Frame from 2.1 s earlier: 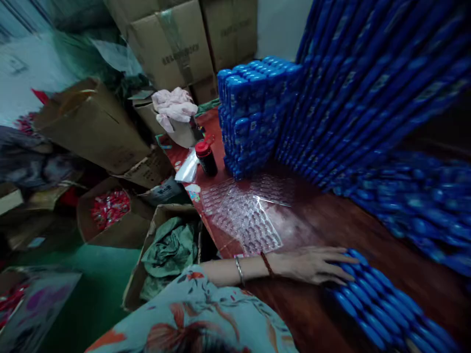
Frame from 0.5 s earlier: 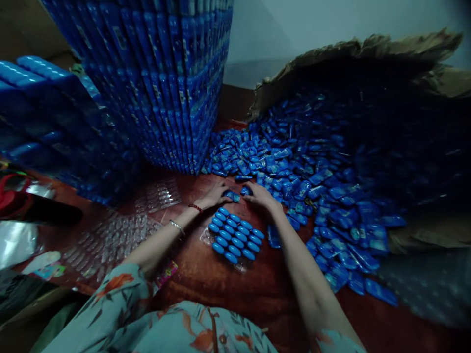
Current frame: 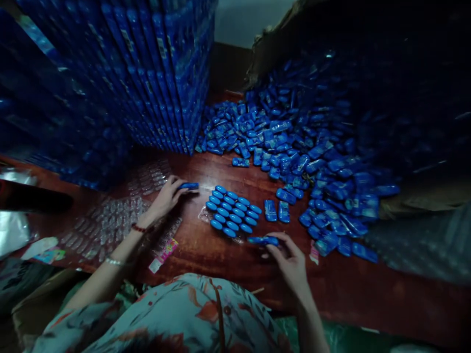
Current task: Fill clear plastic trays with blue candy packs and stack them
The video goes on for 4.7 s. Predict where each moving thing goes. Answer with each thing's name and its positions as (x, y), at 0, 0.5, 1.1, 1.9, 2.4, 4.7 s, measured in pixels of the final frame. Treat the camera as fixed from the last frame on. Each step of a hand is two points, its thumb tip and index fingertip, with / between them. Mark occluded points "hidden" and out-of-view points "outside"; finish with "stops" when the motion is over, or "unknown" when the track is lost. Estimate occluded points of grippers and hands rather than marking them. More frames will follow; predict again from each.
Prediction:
clear plastic tray filled with blue candy packs: (233, 214) (233, 214) (233, 214) (233, 214) (233, 214) (212, 192)
blue candy pack: (189, 186) (204, 214) (207, 211) (206, 212) (206, 212) hidden
blue candy pack: (263, 240) (246, 232) (246, 232) hidden hidden hidden
blue candy pack: (270, 210) (270, 210) (270, 210) (270, 210) (264, 240) hidden
blue candy pack: (284, 212) (284, 212) (284, 212) (285, 212) (293, 240) hidden
left hand: (188, 188)/(190, 185) (198, 220)/(206, 214) (205, 219)/(216, 217) (265, 241)/(276, 232) (268, 256)/(277, 253) (196, 197)/(196, 186)
right hand: (270, 241)/(270, 234) (256, 236)/(245, 228) (252, 238)/(240, 230) (287, 214)/(291, 213) (293, 244)/(295, 237) (221, 173)/(223, 158)

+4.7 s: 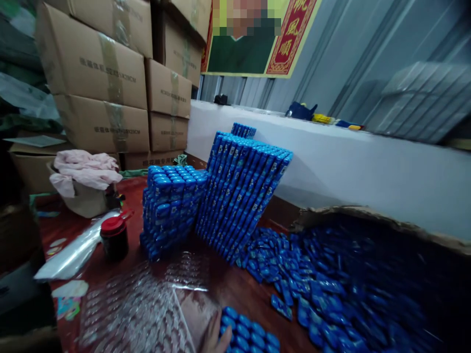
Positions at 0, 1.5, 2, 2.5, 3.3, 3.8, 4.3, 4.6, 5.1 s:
clear plastic tray filled with blue candy packs: (247, 335) (187, 258) stops
clear plastic tray: (188, 270) outside hidden hidden hidden hidden outside outside outside
left hand: (226, 331)/(227, 310) outside outside (261, 241)/(257, 230) (281, 334)/(278, 319) (246, 290)/(245, 278) (256, 301)/(254, 286) (256, 323)/(254, 307) outside
right hand: (264, 312)/(267, 292) (213, 262)/(211, 261) (271, 229)/(270, 228) (260, 227)/(259, 227) (275, 307)/(267, 294) (260, 234)/(261, 229) (256, 301)/(249, 283) (291, 351)/(282, 328) outside

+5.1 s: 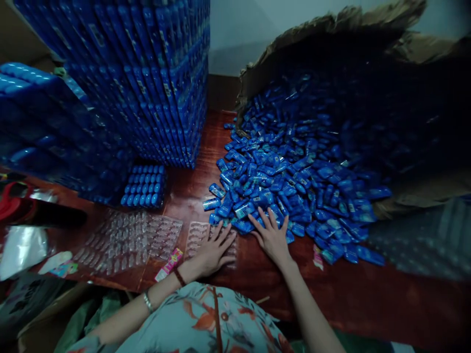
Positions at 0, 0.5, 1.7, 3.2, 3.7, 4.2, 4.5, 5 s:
blue candy pack: hidden (220, 219) (210, 228) (215, 227) stops
blue candy pack: hidden (245, 221) (230, 231) stops
blue candy pack: (212, 204) (212, 204) (212, 204) (210, 200) (208, 206) (197, 238) (197, 233) (204, 238)
blue candy pack: hidden (224, 214) (224, 214) (222, 217) (225, 213) (226, 244) (223, 241) (227, 240)
left hand: (234, 259)/(237, 234) (219, 218)/(214, 214) (205, 242)/(214, 229) (213, 203)/(212, 196) (209, 210)/(208, 209) (198, 238)/(197, 225) (200, 239)/(200, 230) (205, 247)/(212, 239)
right hand: (251, 230)/(247, 215) (255, 219)/(251, 212) (240, 242)/(233, 232) (229, 222)/(229, 214) (231, 218)/(227, 211) (234, 259)/(234, 248) (234, 252)/(224, 245) (237, 252)/(225, 240)

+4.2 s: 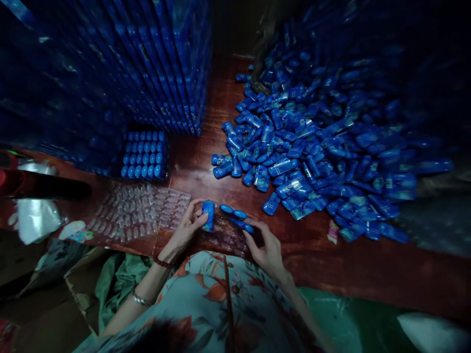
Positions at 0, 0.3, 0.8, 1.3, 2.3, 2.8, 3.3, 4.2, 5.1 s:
blue candy pack: (208, 216) (207, 211) (215, 217) (220, 220) (235, 206) stops
blue candy pack: (242, 226) (238, 222) (243, 221) (248, 216) (250, 212) stops
blue candy pack: (223, 170) (223, 170) (223, 170) (223, 170) (224, 169) (202, 204) (225, 217) (233, 212) (233, 212)
blue candy pack: (272, 203) (272, 203) (272, 203) (272, 203) (269, 203) (253, 231) (242, 224) (246, 215) (246, 215)
left hand: (208, 215)/(207, 200) (211, 216)/(210, 205) (217, 223)/(224, 215) (214, 224)/(217, 218) (225, 174)/(221, 163) (200, 209)/(198, 202) (214, 223)/(226, 213) (219, 195)/(224, 192) (197, 198)/(195, 186)
right hand: (248, 235)/(247, 224) (247, 228)/(236, 220) (250, 228)/(238, 216) (249, 223)/(240, 212) (276, 212)/(261, 199) (257, 235)/(255, 228) (250, 230)/(239, 222) (263, 218)/(256, 203) (251, 233)/(241, 223)

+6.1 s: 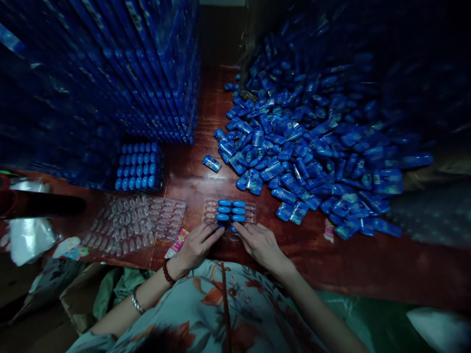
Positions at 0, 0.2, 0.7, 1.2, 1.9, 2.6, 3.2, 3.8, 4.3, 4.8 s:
blue candy pack: (212, 164) (212, 164) (212, 164) (214, 168) (206, 238) (216, 235) (225, 233) stops
blue candy pack: hidden hidden hidden (267, 196) (242, 236) stops
blue candy pack: hidden hidden hidden hidden (270, 202) (270, 202) (268, 198) (267, 205) (265, 196) (272, 218)
left hand: (215, 238)/(227, 228) (213, 234)/(225, 224) (223, 227)/(230, 216) (218, 169)/(213, 161) (204, 241)/(203, 235) (226, 244)/(235, 237) (207, 218)/(201, 227) unknown
right hand: (241, 233)/(232, 224) (240, 232)/(231, 222) (262, 186)/(259, 177) (266, 195)/(268, 184) (248, 244)/(233, 236) (244, 242)/(234, 234) (269, 198)/(265, 192) (267, 211)/(269, 199) (266, 202)/(267, 196) (278, 221)/(278, 216)

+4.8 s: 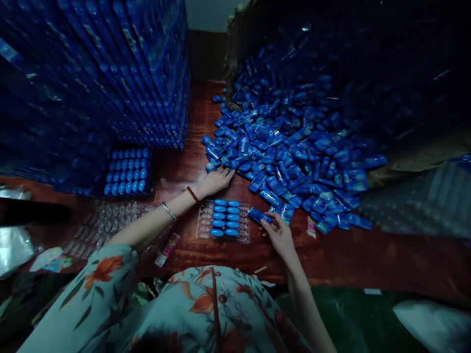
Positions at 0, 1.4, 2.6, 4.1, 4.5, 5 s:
blue candy pack: hidden (198, 242) (208, 233) (217, 232) stops
blue candy pack: (259, 217) (247, 248) (225, 238) (232, 233) stops
blue candy pack: hidden (209, 174) (209, 174) (199, 186) (201, 190) hidden
blue candy pack: hidden (273, 215) (273, 215) (262, 204) (263, 209) (263, 205)
left hand: (229, 179)/(235, 171) (197, 247)/(197, 238) (203, 239)/(211, 230) (200, 191)/(199, 178) (193, 189)/(199, 184) (196, 188)/(203, 183)
right hand: (263, 219)/(265, 215) (251, 251)/(257, 242) (240, 247)/(226, 236) (265, 202)/(268, 192) (262, 215)/(264, 204) (265, 201)/(268, 202)

